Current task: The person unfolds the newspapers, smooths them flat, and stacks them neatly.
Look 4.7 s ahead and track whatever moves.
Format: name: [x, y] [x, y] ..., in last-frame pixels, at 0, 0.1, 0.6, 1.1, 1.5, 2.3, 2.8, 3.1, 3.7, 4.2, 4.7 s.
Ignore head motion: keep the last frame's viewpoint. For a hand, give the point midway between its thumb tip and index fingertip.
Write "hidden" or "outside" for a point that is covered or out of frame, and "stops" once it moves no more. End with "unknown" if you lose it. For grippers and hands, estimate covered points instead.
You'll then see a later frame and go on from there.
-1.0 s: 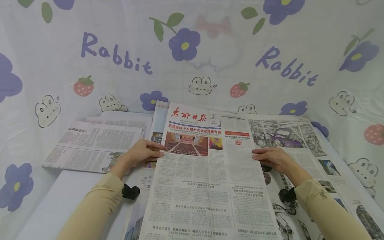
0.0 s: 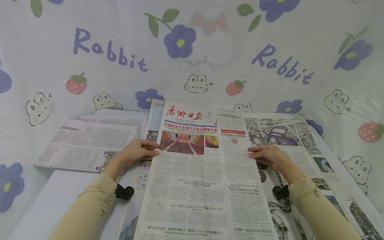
left hand: [166, 147] [165, 147] [166, 147] [174, 153] [206, 168] [248, 182] [250, 181] [249, 183] [246, 180] [245, 177] [243, 177]
right hand: [247, 148] [247, 148] [247, 149] [254, 153] [259, 164] [258, 177] [250, 178] [250, 178] [247, 175] stops

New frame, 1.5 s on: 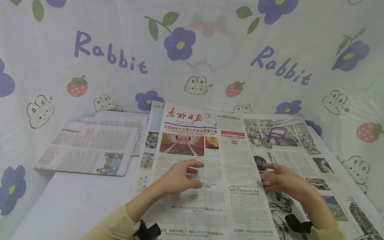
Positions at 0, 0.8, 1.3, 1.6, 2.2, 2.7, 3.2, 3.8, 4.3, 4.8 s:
newspaper with red masthead: [205, 179] [204, 180] [203, 178] [203, 178] [202, 178] [203, 178] [203, 178] [204, 178] [204, 179] [219, 177]
left hand: [206, 169] [248, 182] [250, 182] [250, 183] [246, 180] [245, 178] [243, 178] [244, 182] [243, 179] [201, 167]
right hand: [259, 165] [258, 177] [250, 179] [250, 178] [248, 175] [247, 177] [249, 175] [252, 177] [249, 183] [259, 180]

